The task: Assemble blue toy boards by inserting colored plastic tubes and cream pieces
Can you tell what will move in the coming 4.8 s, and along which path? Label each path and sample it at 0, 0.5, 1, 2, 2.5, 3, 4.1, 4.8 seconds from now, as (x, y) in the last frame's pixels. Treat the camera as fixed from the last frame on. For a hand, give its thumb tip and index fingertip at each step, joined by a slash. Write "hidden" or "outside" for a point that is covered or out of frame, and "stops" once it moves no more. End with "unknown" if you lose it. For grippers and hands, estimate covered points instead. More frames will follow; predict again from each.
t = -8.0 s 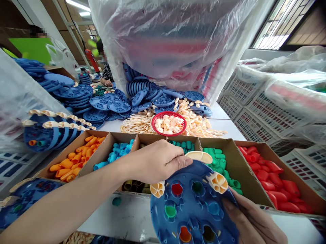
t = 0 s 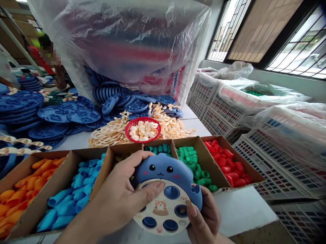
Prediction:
blue toy board with face: (166, 183) (169, 187) (173, 191) (165, 199) (164, 207) (173, 208) (189, 192) (176, 211)
cream disc with holes and animal prints: (161, 207) (163, 209) (168, 214) (165, 220) (166, 225) (177, 226) (188, 211) hidden
left hand: (163, 180)/(151, 157) (148, 192)/(151, 163) (147, 212)/(156, 173) (152, 231)/(159, 186) (158, 238)/(161, 190) (173, 232)/(167, 191) (168, 210)/(157, 180) (132, 173)/(151, 175)
right hand: (189, 200)/(187, 187) (191, 213)/(189, 192) unknown

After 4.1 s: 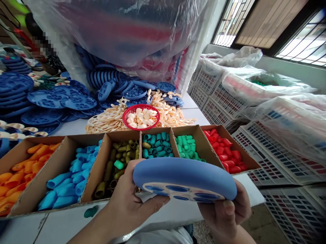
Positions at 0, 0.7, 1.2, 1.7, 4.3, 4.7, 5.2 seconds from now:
blue toy board with face: (184, 176) (171, 194) (165, 166) (166, 184) (168, 173) (165, 168) (165, 171)
left hand: (164, 193)/(153, 165) (124, 157)/(147, 159) (143, 179)/(135, 133) unknown
right hand: (219, 194)/(217, 173) (209, 214)/(221, 184) (205, 193)/(223, 178) (186, 194)/(185, 177) (183, 184)/(184, 171) (178, 185)/(177, 173) (176, 184)/(177, 170)

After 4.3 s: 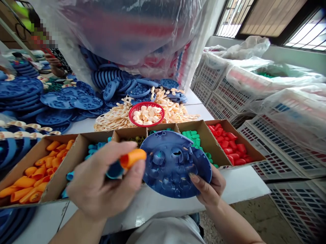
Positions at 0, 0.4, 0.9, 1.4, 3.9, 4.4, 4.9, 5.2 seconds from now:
blue toy board with face: (176, 164) (173, 160) (173, 162) (173, 162) (194, 173) (214, 168) (235, 162) (239, 164)
orange plastic tube: hidden (175, 158) (170, 156) (173, 152) (202, 168) (223, 164) (248, 159) (252, 160)
light blue plastic tube: hidden hidden (162, 168) hidden (181, 161) (202, 155) (224, 148) (228, 149)
right hand: (190, 174)/(191, 162) (186, 174)/(185, 164) (184, 174)/(184, 161) (188, 173)/(187, 161) (206, 189)/(209, 176) unknown

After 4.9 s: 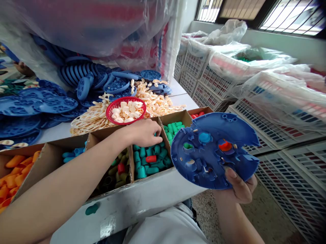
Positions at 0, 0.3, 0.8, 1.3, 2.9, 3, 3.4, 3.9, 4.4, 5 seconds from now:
blue toy board with face: (214, 150) (218, 151) (233, 152) (231, 152) (208, 151) (203, 150) (192, 147) (183, 145) (184, 146) (178, 151)
orange plastic tube: (225, 146) (229, 146) (246, 148) (244, 149) (214, 145) (211, 144) (201, 141) (191, 141) (194, 140) (186, 149)
light blue plastic tube: (204, 138) (208, 138) (224, 137) (224, 137) (195, 139) (192, 137) (182, 135) (172, 135) (175, 135) (166, 144)
red plastic tube: hidden hidden hidden hidden (179, 146) (176, 149) (168, 148) (160, 147) (161, 148) (156, 166)
bright green plastic tube: hidden hidden hidden hidden (164, 151) (163, 160) (162, 165) (165, 163) (166, 164) (162, 176)
dark teal plastic tube: hidden hidden hidden hidden hidden hidden (151, 174) (151, 178) (151, 182) (165, 189)
left hand: (159, 138)/(156, 140) (168, 131)/(169, 135) unknown
right hand: (225, 165)/(234, 162) (230, 167)/(236, 167) (244, 167)/(247, 171) (244, 167)/(251, 163) (218, 164)/(224, 154) (215, 163)/(221, 153) (206, 160)/(212, 149) (194, 159)/(201, 147) (198, 159)/(200, 151) (189, 169)/(189, 160)

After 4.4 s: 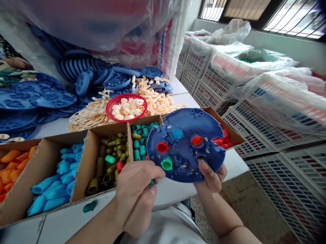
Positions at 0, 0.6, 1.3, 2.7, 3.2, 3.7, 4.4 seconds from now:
blue toy board with face: (185, 145) (179, 150) (165, 177) (169, 174) (169, 175) stops
orange plastic tube: (196, 140) (188, 148) (167, 163) (176, 160) stops
light blue plastic tube: (177, 134) (167, 143) (150, 171) (158, 168) (158, 168) stops
red plastic tube: (162, 147) (156, 165) (147, 191) (154, 193) (154, 194) stops
bright green plastic tube: (167, 163) (163, 175) (163, 202) (168, 204) stops
dark teal plastic tube: (152, 182) (166, 189) (180, 196) (186, 194) stops
left hand: (153, 183)/(167, 182) (186, 183)/(190, 167) (159, 147)/(159, 136) unknown
right hand: (200, 160)/(202, 151) (191, 169)/(191, 160) (189, 173)/(187, 157) (195, 166)/(198, 155) (194, 166)/(198, 155) (192, 166)/(194, 155) (193, 166)/(195, 154)

